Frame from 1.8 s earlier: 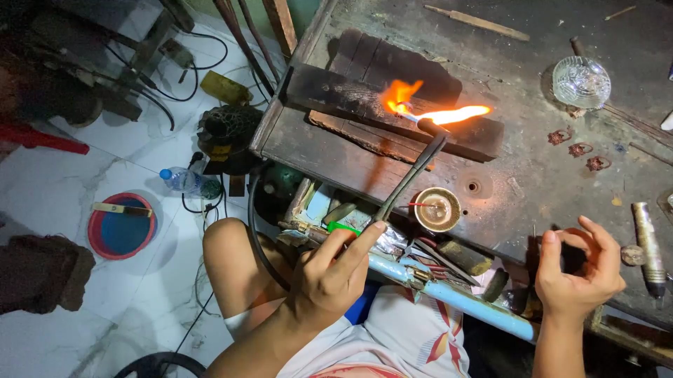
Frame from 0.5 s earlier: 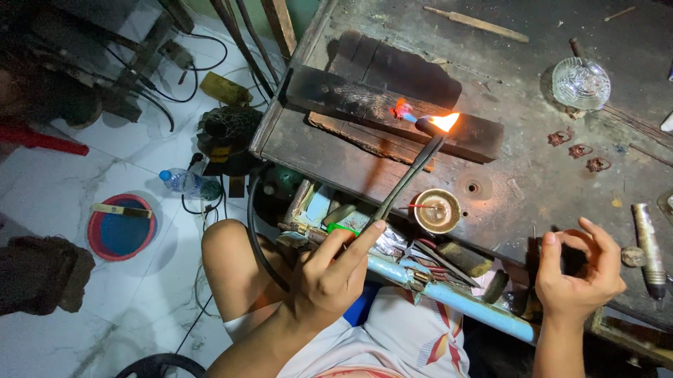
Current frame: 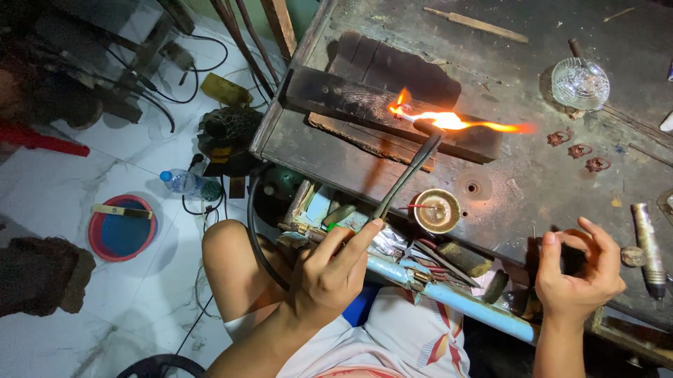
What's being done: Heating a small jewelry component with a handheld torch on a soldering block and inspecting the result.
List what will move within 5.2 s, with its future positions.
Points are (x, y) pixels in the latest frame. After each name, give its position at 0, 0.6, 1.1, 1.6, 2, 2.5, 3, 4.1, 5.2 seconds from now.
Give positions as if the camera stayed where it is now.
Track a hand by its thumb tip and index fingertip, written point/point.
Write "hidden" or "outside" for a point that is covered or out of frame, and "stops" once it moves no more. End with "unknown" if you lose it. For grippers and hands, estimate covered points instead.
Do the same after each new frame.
handheld gas torch: (387, 202) (397, 210) (393, 213) (359, 205) (357, 201) stops
left hand: (358, 236)/(379, 223) (362, 242)/(387, 234) (360, 245)/(383, 235) (343, 238)/(344, 216) stops

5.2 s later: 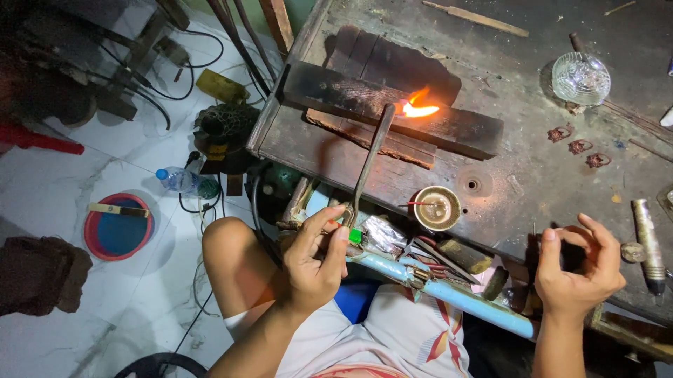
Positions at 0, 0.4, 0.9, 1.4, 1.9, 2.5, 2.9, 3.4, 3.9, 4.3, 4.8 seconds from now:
handheld gas torch: (357, 196) (357, 195) (331, 156) (303, 67) (310, 57) (309, 68) (340, 149) (359, 195) (359, 193) (333, 181) (347, 185)
left hand: (341, 233)/(341, 210) (342, 231)/(344, 207) (309, 186)/(313, 156) (276, 79)/(296, 52) (280, 67)/(302, 43) (281, 79)/(304, 52) (315, 179)/(331, 149) (339, 224)/(344, 202) (340, 223)/(345, 200) (319, 216)/(317, 193) (330, 225)/(334, 202)

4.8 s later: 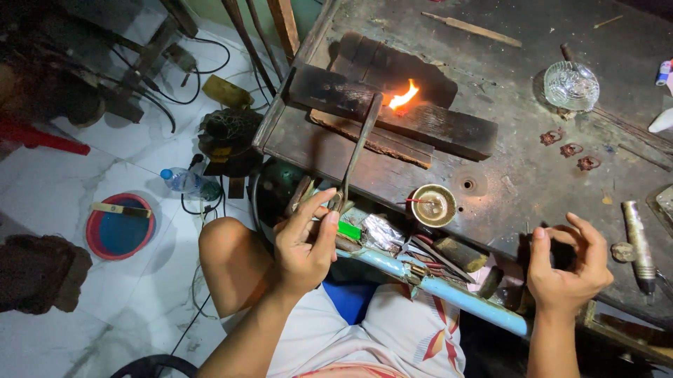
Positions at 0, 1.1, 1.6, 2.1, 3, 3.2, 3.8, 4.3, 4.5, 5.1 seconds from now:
handheld gas torch: (347, 178) (386, 202) (385, 202) (383, 202) (302, 156) (304, 154) (306, 153) (306, 152) (307, 150) (313, 151)
left hand: (331, 216)/(334, 194) (352, 233)/(379, 223) (351, 232)/(378, 223) (349, 232)/(377, 223) (287, 179)/(290, 152) (287, 174)/(292, 147) (291, 172)/(295, 147) (290, 170)/(295, 145) (291, 170)/(295, 145) (298, 171)/(302, 148)

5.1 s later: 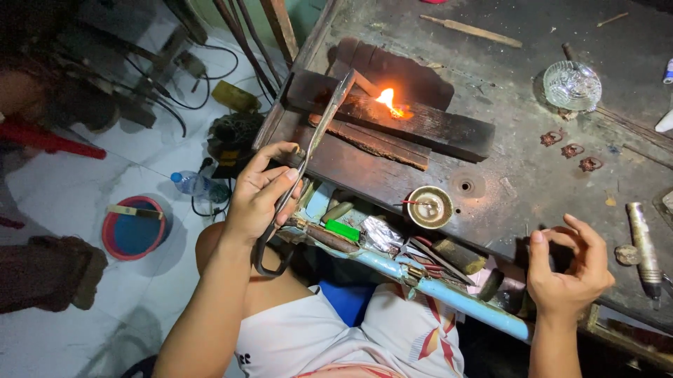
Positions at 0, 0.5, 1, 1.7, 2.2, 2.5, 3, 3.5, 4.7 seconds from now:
handheld gas torch: (308, 154) (87, 115) (221, 54) hidden hidden hidden hidden hidden hidden
light blue tool drawer: (410, 275) (410, 275) (410, 275) (409, 269) (395, 327) stops
left hand: (293, 173)/(298, 151) (109, 145)/(56, 107) (231, 65)/(243, 60) (240, 78)/(242, 71) (364, 278)/(365, 280) (370, 292)/(374, 291) (372, 255)/(375, 260) (376, 268)/(371, 274) (386, 243)/(401, 236)
right hand: (540, 230)/(568, 218) (547, 235)/(572, 225) (540, 249)/(567, 232) (452, 303)/(459, 287) (434, 360)/(440, 346) (430, 364)/(438, 339) (425, 328)/(428, 316) (414, 308)/(404, 303) (521, 307)/(519, 302)

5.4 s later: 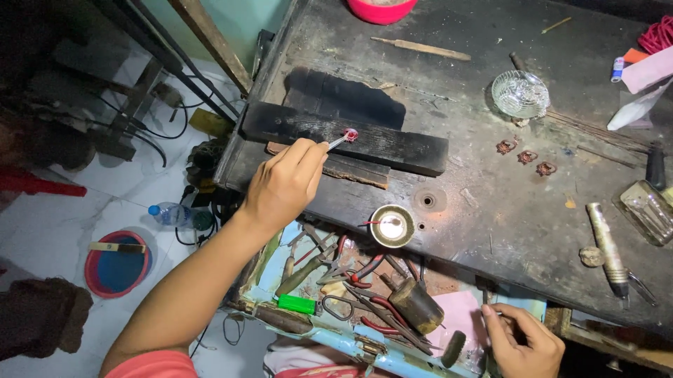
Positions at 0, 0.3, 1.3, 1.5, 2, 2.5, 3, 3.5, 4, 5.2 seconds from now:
ornate silver ring: (350, 134) (351, 134) (427, 193) (403, 196) (397, 209) (415, 223) (424, 201) (429, 184) (461, 193) (460, 140)
metal tweezers: (332, 145) (335, 143) (409, 173) (392, 185) (395, 199) (400, 206) (404, 200) (410, 191) (435, 185) (456, 128)
left hand: (322, 154)/(325, 149) (325, 152)/(327, 146) (399, 173)/(399, 175) (405, 184)/(405, 186) (412, 208)/(415, 204) (416, 205)/(419, 210) (418, 204)/(421, 214) (423, 195)/(422, 208) (415, 187)/(419, 191) (420, 134)/(428, 134)

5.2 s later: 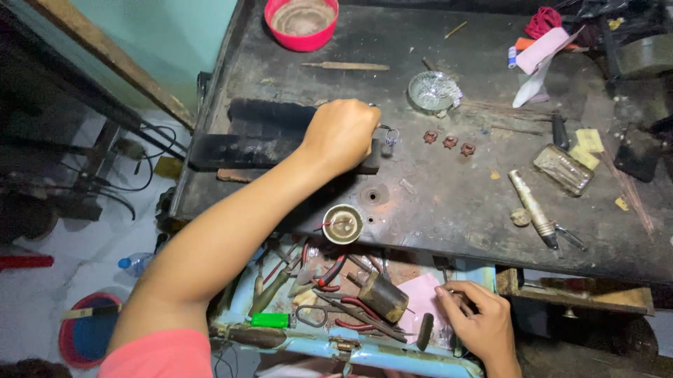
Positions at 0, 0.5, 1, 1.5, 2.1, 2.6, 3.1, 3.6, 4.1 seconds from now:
ornate silver ring: (390, 138) (392, 127) (430, 96) hidden hidden hidden hidden hidden hidden
metal tweezers: (376, 126) hidden hidden hidden (279, 179) (271, 177) (279, 189) (282, 202) (262, 206)
small ribbed glass bowl: (432, 91) (432, 91) (432, 91) (432, 91) (432, 91) (423, 98) (392, 112) stops
copper ring setting: (430, 136) (430, 136) (430, 136) (430, 136) (430, 136) (430, 136) (429, 135) (429, 134) (377, 203)
left hand: (348, 136)/(354, 135) (372, 106)/(380, 107) (402, 76)/(416, 79) (388, 85)/(394, 85) (262, 188)/(267, 183) (258, 186)/(262, 180) (268, 190)/(275, 189) (276, 199)/(278, 189) (362, 206)/(361, 190)
right hand: (441, 292)/(443, 293) (441, 289)/(443, 293) (442, 289)/(444, 293) (441, 291)/(441, 293) (462, 143)/(479, 120) (450, 78)/(446, 74) (427, 130)/(435, 112) (430, 145)/(434, 133) (374, 206)/(383, 187)

